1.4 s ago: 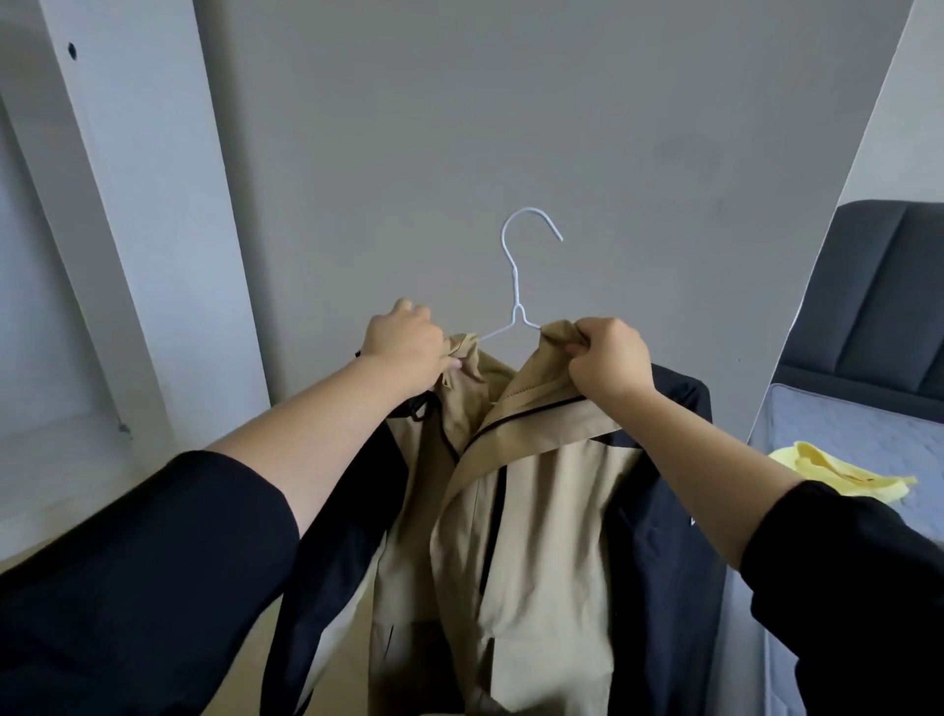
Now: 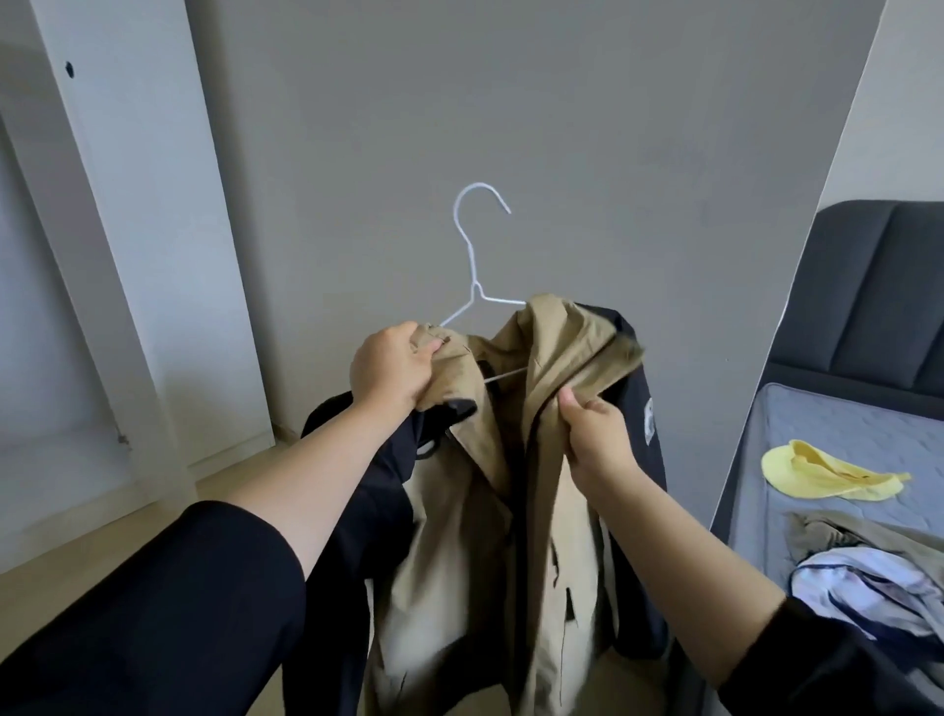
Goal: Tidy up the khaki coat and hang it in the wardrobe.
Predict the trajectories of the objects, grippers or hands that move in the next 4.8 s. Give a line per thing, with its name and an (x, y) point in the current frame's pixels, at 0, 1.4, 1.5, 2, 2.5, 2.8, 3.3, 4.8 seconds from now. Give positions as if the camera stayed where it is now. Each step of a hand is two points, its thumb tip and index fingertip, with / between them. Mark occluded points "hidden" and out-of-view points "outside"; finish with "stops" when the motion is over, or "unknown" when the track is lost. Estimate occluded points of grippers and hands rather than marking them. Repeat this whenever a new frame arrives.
khaki and black coat: (479, 502) (530, 492) (563, 454) outside outside outside outside outside
white wire hanger: (476, 285) (530, 227) (563, 166) outside outside (925, 450) (857, 550) (857, 550)
left hand: (432, 334)/(417, 353) (480, 276)/(454, 289) (508, 219)/(480, 237) outside outside (881, 482)/(872, 495) (865, 609)/(837, 563) outside
right hand: (563, 390)/(555, 408) (653, 265)/(643, 286) (713, 204)/(695, 223) unknown

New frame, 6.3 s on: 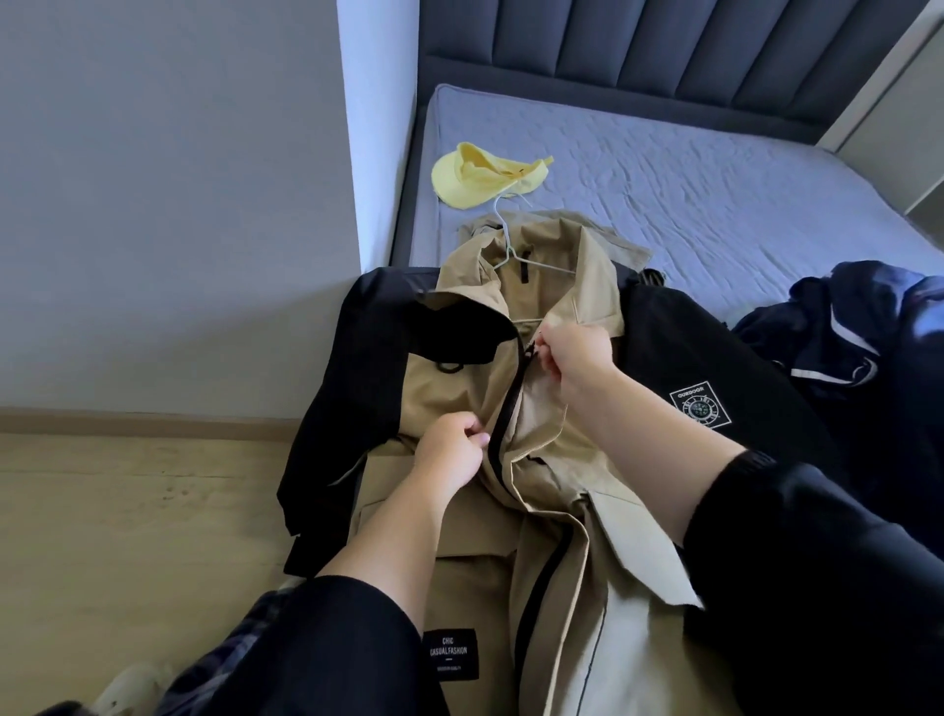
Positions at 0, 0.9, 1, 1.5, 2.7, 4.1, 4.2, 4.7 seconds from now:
khaki and black coat: (531, 487) (525, 486) (520, 480) (514, 475) (518, 484) outside hidden hidden
white wire hanger: (510, 248) (510, 248) (510, 248) hidden hidden outside hidden hidden
left hand: (480, 429)/(480, 441) (485, 397)/(481, 402) (458, 418)/(455, 414) (442, 426)/(446, 419) (462, 434)/(483, 409) unknown
right hand: (544, 334)/(538, 338) (535, 306)/(528, 326) (539, 266)/(530, 281) (575, 260)/(569, 253) (569, 344)/(578, 340) unknown

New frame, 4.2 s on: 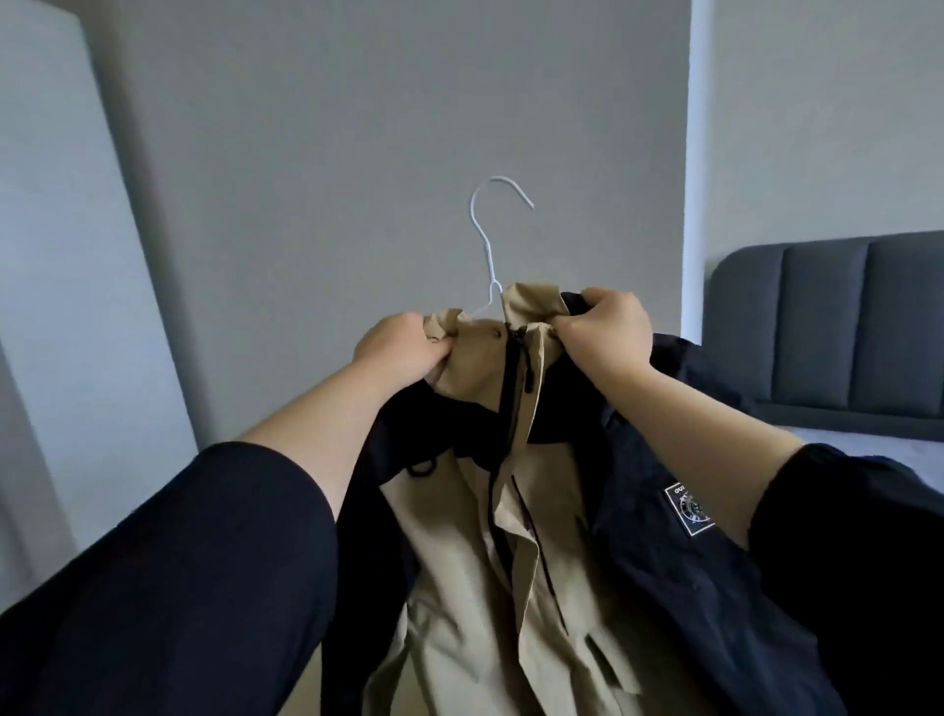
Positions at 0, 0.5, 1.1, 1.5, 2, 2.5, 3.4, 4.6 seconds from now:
khaki and black coat: (509, 509) (359, 506) (343, 602) (364, 619) (361, 641) (388, 650) (372, 676) (378, 664)
white wire hanger: (494, 282) (315, 295) (282, 365) (300, 402) (322, 423) (344, 426) (359, 466) (341, 440)
left hand: (453, 337)/(442, 345) (280, 353)/(264, 356) (248, 417)/(235, 418) (269, 450)/(256, 447) (271, 421)/(271, 430) (268, 491)/(287, 453) (326, 473)/(328, 497) (321, 494)/(281, 509)
right hand: (562, 320)/(576, 335) (507, 348)/(495, 355) (473, 427)/(471, 398) (473, 397)/(461, 393) (416, 446)/(427, 461) (443, 442)/(451, 455) (395, 526)/(406, 533) (441, 459)/(444, 470)

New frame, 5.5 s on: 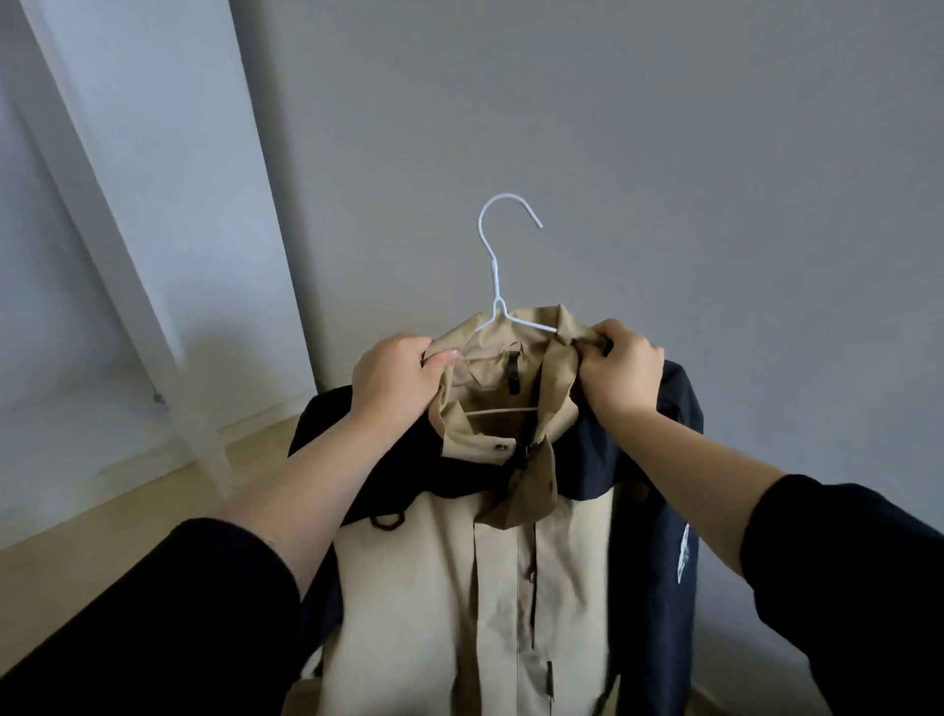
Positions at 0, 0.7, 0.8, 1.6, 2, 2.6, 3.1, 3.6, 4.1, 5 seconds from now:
khaki and black coat: (501, 524) outside outside hidden outside outside outside outside outside outside
white wire hanger: (499, 300) outside outside hidden outside outside outside outside outside outside
left hand: (450, 345)/(424, 375) outside outside outside outside outside outside outside outside outside
right hand: (598, 346)/(584, 347) outside outside outside outside outside outside outside outside outside

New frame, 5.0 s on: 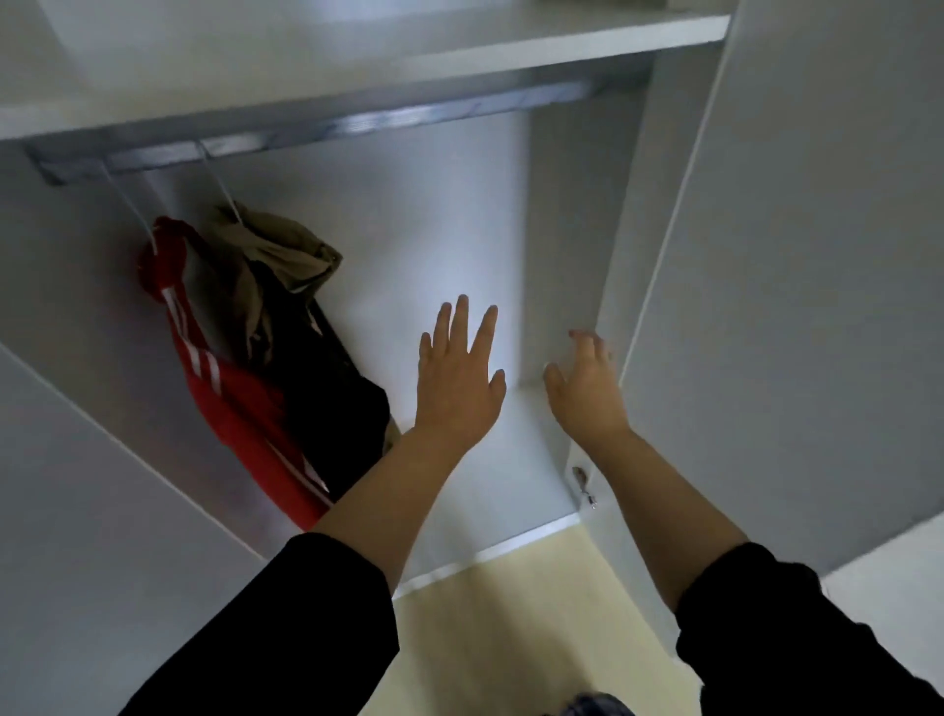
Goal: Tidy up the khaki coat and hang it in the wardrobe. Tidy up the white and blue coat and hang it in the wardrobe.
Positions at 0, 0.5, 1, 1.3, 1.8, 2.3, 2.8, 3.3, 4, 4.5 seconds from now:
left hand: (501, 367)/(488, 303) outside unknown
right hand: (552, 365)/(573, 332) outside unknown

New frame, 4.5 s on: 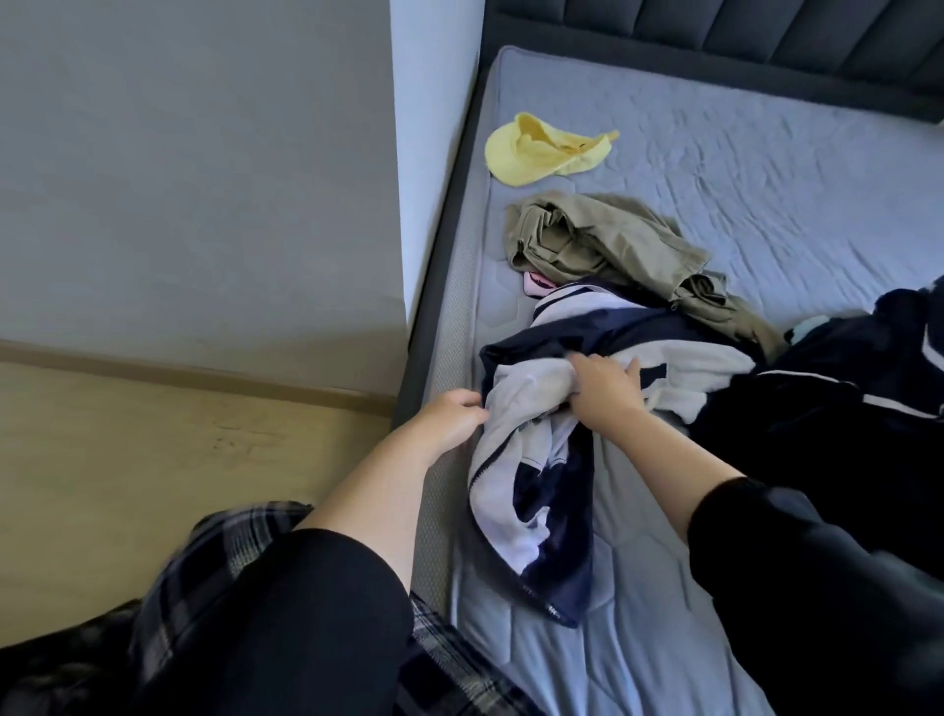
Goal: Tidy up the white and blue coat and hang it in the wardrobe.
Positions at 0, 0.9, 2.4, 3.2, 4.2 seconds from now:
white and blue coat: (561, 413) (542, 429) (536, 476) (537, 450) (537, 443)
left hand: (489, 407)/(482, 390) (461, 375)/(454, 351) (466, 436)/(467, 424) (472, 398)/(480, 379) (444, 367)/(446, 380)
right hand: (577, 394)/(572, 360) (556, 327)/(536, 340) (502, 430)/(508, 423) (541, 360)/(545, 362) (514, 340)/(517, 351)

